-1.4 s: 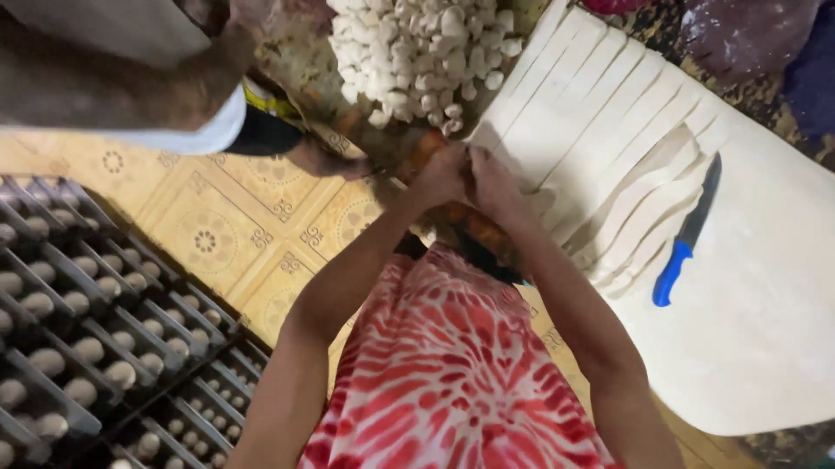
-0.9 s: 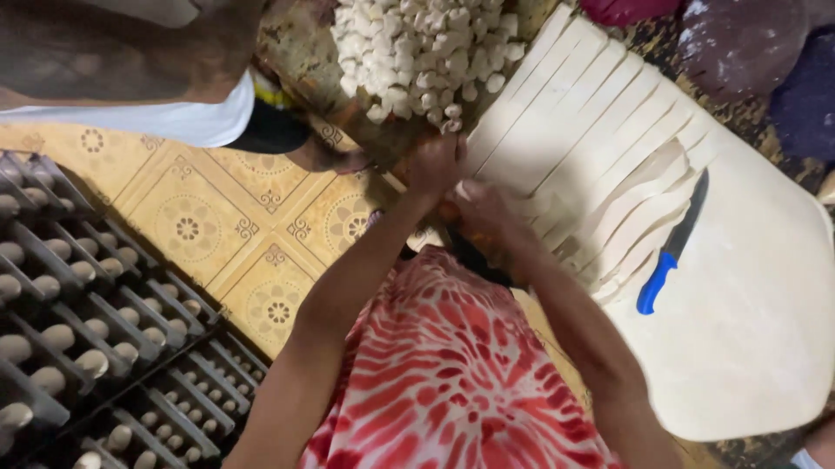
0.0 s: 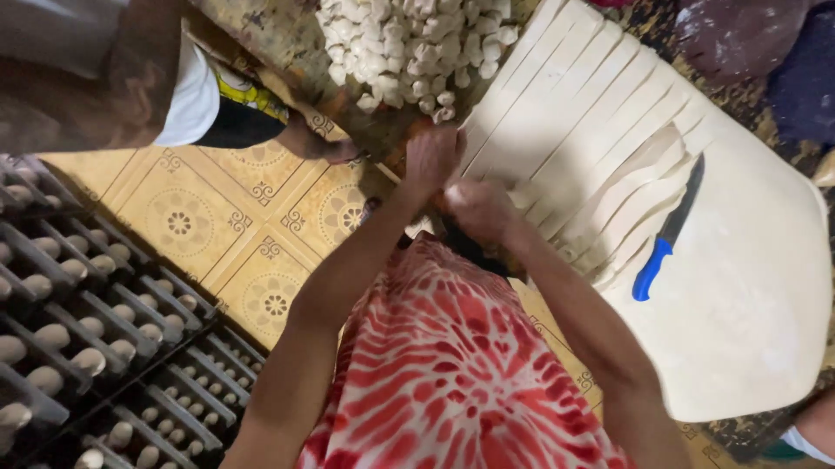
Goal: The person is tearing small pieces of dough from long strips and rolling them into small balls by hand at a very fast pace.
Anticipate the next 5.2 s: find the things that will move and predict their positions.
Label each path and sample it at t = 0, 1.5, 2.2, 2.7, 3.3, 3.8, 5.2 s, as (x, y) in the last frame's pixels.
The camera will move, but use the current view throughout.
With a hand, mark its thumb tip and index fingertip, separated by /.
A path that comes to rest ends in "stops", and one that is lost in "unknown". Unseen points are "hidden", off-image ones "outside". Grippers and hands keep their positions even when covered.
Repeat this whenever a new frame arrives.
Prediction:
short white dough strip: (517, 198) hidden (519, 209) hidden hidden (439, 197) hidden
left hand: (461, 131)/(447, 141) (462, 160)/(456, 176) (461, 182)/(467, 152) (463, 149)/(453, 164) (465, 175)/(464, 175) (464, 120)/(453, 114) (469, 169)/(459, 186)
right hand: (456, 198)/(462, 199) (447, 195)/(460, 170) (454, 185)/(460, 158) (455, 203)/(465, 200) (461, 218)/(465, 172) (448, 202)/(453, 204) (457, 219)/(461, 183)

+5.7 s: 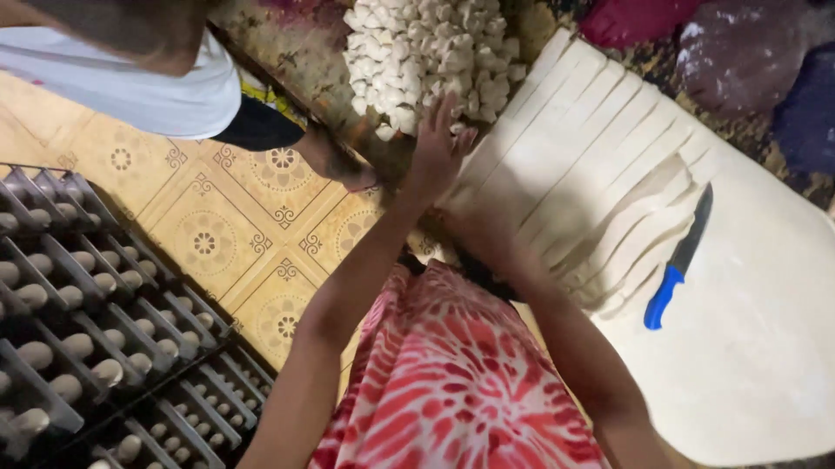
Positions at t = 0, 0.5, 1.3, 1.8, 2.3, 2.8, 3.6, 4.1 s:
long white dough strip: hidden hidden hidden hidden (630, 242) (631, 219) (502, 198) (498, 203)
left hand: (469, 133)/(454, 103) (485, 202)/(469, 227) (422, 211)/(428, 206) (557, 293)/(575, 282) (601, 262)/(607, 249) (688, 192)/(687, 181) (427, 186)/(432, 169) (420, 197)/(424, 175)
right hand: (473, 201)/(491, 175) (464, 236)/(478, 222) (535, 279)/(519, 271) (562, 297)/(573, 285) (675, 286)/(676, 269) (693, 218)/(725, 187) (534, 246)/(564, 224) (547, 248)/(565, 231)

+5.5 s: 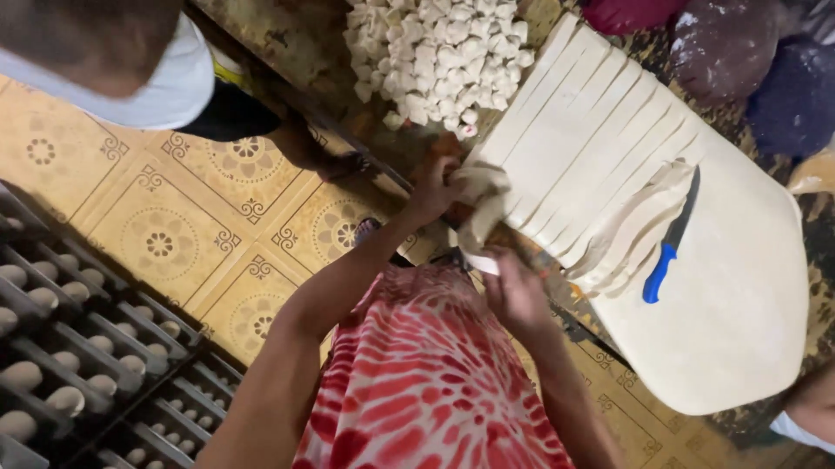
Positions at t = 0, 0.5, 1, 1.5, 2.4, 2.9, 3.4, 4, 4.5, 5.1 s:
long white dough strip: (485, 219) (546, 181) (565, 181) (574, 184) (572, 184) (571, 182) (577, 185) (574, 189) (572, 186) (579, 192)
left hand: (465, 182)/(458, 164) (422, 162)/(423, 187) (448, 172)/(442, 202) (465, 166)/(466, 145) (461, 143)/(446, 112) (452, 163)/(443, 191) (466, 183)/(466, 164) (462, 142)/(444, 151) (470, 172)/(463, 196) (488, 182)/(484, 162)
right hand: (480, 266)/(495, 258) (513, 218)/(535, 182) (447, 215)/(456, 208) (451, 159)/(455, 151) (452, 188)/(459, 162) (453, 207)/(459, 203) (455, 199)/(458, 172) (442, 219)/(456, 214) (454, 210)/(468, 194) (457, 208)/(464, 184)

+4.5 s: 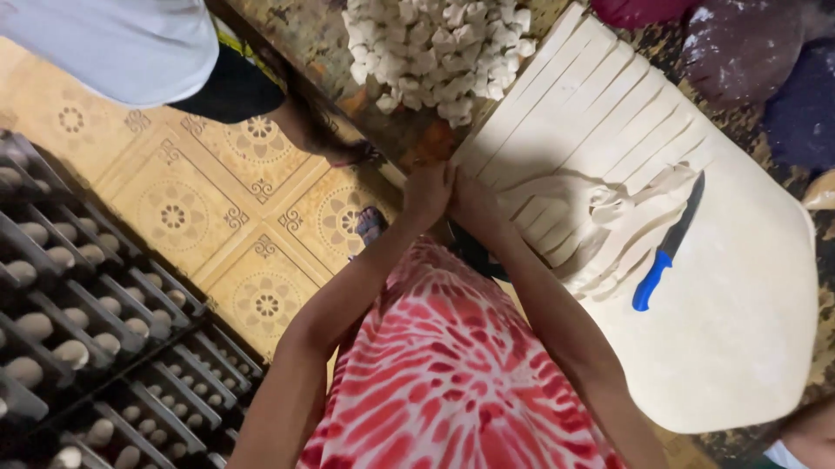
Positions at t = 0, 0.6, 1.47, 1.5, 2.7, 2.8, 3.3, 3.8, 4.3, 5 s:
long white dough strip: (558, 184) (562, 190) (564, 188) (565, 187) (558, 194) (559, 205) (568, 204) (567, 207) (560, 208) (565, 215)
left hand: (450, 163)/(443, 187) (464, 172)/(463, 153) (470, 186)/(459, 193) (466, 182)/(454, 191) (452, 128)/(442, 128) (455, 114)/(438, 91) (471, 163)/(457, 175) (459, 190)/(469, 175) (466, 166)/(455, 178) (481, 183)/(477, 179)
right hand: (435, 201)/(452, 186) (437, 199)/(445, 175) (445, 205)/(452, 175) (445, 205)/(455, 174) (430, 211)/(424, 197) (452, 187)/(453, 178) (462, 203)/(474, 203) (456, 218)/(466, 176) (454, 213)/(467, 201) (471, 219)/(477, 189)

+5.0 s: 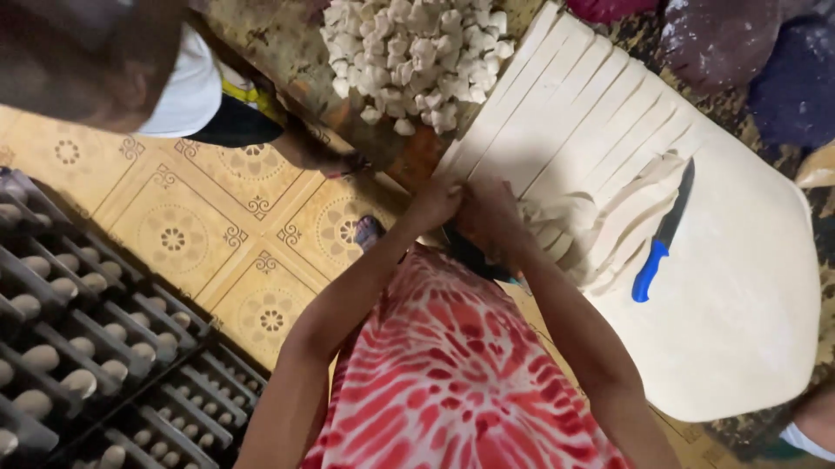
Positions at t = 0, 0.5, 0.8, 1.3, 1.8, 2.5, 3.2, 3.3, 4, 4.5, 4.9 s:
long white dough strip: (558, 208) (554, 210) (552, 210) (549, 207) (546, 209) (538, 207) (533, 202) (536, 203) (533, 202) (509, 173) (486, 145)
left hand: (472, 181)/(468, 177) (455, 130)/(443, 142) (469, 173)/(456, 137) (466, 131)/(456, 146) (476, 170)/(467, 179) (466, 178)/(463, 172) (472, 170)/(469, 165) (465, 161)/(458, 174) (476, 161)/(475, 147) (473, 159)/(461, 178) (465, 126)/(468, 133)
right hand: (465, 217)/(469, 187) (446, 197)/(457, 198) (449, 202)/(455, 162) (456, 198)/(468, 197) (463, 203)/(475, 184) (472, 196)/(467, 171) (465, 185)/(469, 155) (466, 195)/(471, 161) (467, 174)/(479, 152) (458, 200)/(469, 195) (475, 166)/(487, 138)

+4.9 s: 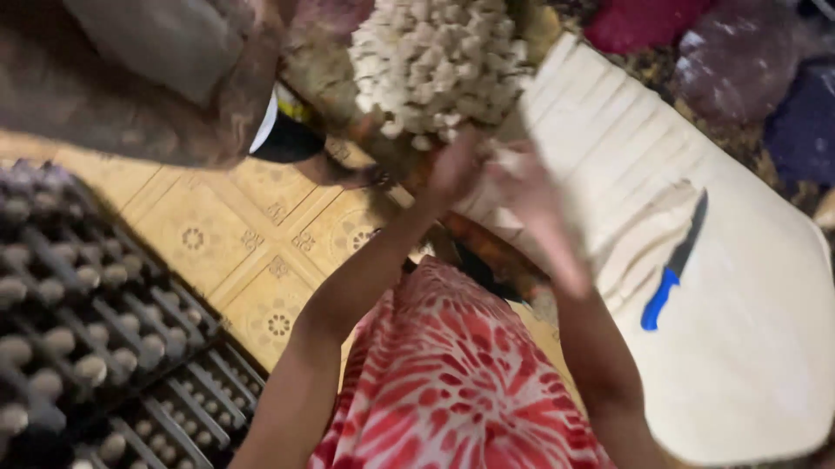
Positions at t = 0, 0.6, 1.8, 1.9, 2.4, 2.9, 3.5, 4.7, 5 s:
long white dough strip: (502, 159) hidden (473, 198) (444, 217) (478, 194) (512, 170) hidden (499, 184) hidden
left hand: (483, 141)/(485, 149) (491, 192)/(484, 196) (480, 162)/(469, 170) (476, 139)/(465, 135) (479, 181)/(469, 195) (483, 139)/(473, 107) (479, 169)/(462, 188) (478, 142)/(458, 108) (486, 207)/(480, 225)
right hand: (490, 178)/(504, 153) (473, 212)/(490, 187) (472, 218)/(478, 211) (454, 223)/(459, 217) (461, 220)/(480, 190) (477, 187)/(496, 161) (467, 219)/(466, 215) (447, 233)/(448, 213) (476, 250)/(486, 217)

